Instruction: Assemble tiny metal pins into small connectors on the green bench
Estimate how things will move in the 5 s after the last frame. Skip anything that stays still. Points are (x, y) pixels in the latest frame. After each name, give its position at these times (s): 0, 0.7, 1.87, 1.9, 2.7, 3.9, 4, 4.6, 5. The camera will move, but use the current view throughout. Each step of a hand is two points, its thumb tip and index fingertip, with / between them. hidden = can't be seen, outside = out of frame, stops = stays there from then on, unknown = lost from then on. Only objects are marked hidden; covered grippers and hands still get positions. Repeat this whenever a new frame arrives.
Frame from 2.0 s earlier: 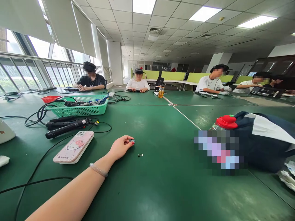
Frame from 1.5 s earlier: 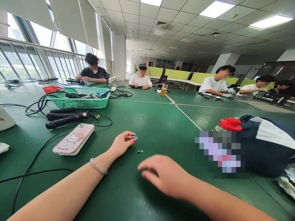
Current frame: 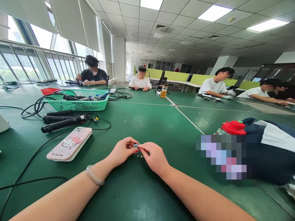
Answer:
right hand: (142, 149)/(137, 148) (142, 149)/(138, 147) (140, 160)/(138, 154) (140, 160)/(138, 155) (141, 154)/(141, 158) (144, 156)/(143, 156) (145, 157)/(143, 156) (146, 156)/(146, 158) (146, 156)/(146, 157)

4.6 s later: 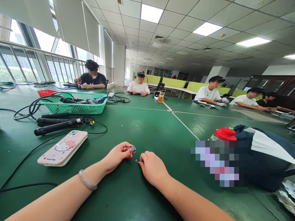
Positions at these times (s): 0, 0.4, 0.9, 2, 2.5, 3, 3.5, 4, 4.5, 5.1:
right hand: (142, 161)/(142, 164) (142, 161)/(142, 163) (141, 160)/(141, 162) (139, 162)/(138, 165) (135, 163)/(142, 166) (140, 152)/(143, 163) (143, 156)/(146, 159) (145, 159)/(144, 163) (135, 167)/(138, 164) (142, 159)/(142, 162)

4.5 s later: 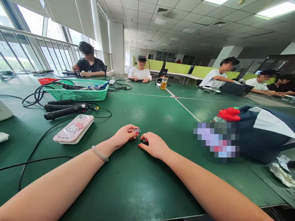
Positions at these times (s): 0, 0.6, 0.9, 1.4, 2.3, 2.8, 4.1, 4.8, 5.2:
small blue and silver connector module: (137, 131) (137, 131) (138, 133) (139, 134) (137, 132) hidden hidden (124, 123) hidden
tiny dark pin piece with metal ends: (143, 141) (143, 139) (144, 134) (142, 134) hidden hidden hidden (135, 140) (135, 140)
left hand: (140, 133)/(139, 130) (140, 134)/(139, 131) (140, 136)/(139, 133) (143, 137)/(140, 135) (141, 133)/(143, 131) (116, 123)/(118, 120) (116, 124)/(119, 123) (124, 125)/(128, 122) (121, 126)/(123, 128)
right hand: (140, 145)/(142, 142) (145, 139)/(146, 141) (148, 133)/(147, 136) (144, 133)/(142, 136) (136, 136)/(139, 137) (140, 137)/(139, 135) (141, 139)/(139, 140) (137, 141)/(138, 135) (138, 140)/(137, 136)

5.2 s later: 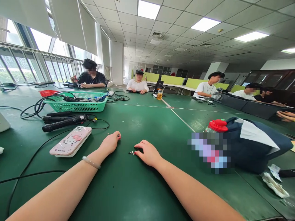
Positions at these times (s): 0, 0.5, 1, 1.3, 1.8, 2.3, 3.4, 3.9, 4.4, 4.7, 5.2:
small blue and silver connector module: hidden hidden hidden hidden (134, 146) (133, 144) (136, 145) (136, 146) (135, 148) (127, 139) (130, 141)
left hand: (119, 138)/(120, 139) (125, 140)/(127, 142) (126, 141)/(126, 144) (136, 148)/(136, 152) (134, 143)/(137, 143) (133, 144)/(137, 141) (136, 148)/(140, 143) (136, 149)/(141, 144) (136, 149)/(140, 142) (130, 140)/(132, 139) (131, 143)/(133, 140)
right hand: (135, 152)/(134, 148) (136, 152)/(135, 149) (137, 152)/(135, 150) (137, 152)/(137, 153) (139, 148)/(137, 149) (141, 146)/(137, 145) (139, 145)/(138, 148) (138, 146)/(138, 149) (138, 146)/(137, 150) (139, 149)/(137, 149) (138, 150)/(138, 152)

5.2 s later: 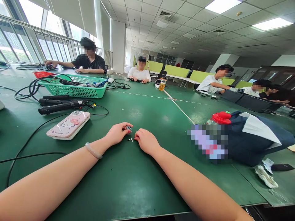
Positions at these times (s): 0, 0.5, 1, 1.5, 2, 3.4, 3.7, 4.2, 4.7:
small blue and silver connector module: (129, 128) (132, 133) (129, 130) (129, 130) (129, 130) (133, 134) (133, 135) (134, 136) (132, 128)
left hand: (130, 131)/(132, 128) (134, 138)/(135, 133) (130, 133)/(130, 129) (130, 133)/(130, 129) (130, 133)/(130, 129) (135, 139)/(134, 134) (135, 139)/(134, 134) (135, 140)/(134, 135) (134, 132)/(132, 128)
right hand: (136, 138)/(136, 140) (136, 133)/(135, 136) (134, 138)/(132, 139) (132, 139)/(132, 140) (132, 140)/(132, 141) (136, 134)/(135, 136) (136, 135)/(137, 134) (135, 137)/(137, 133) (133, 138)/(132, 138)

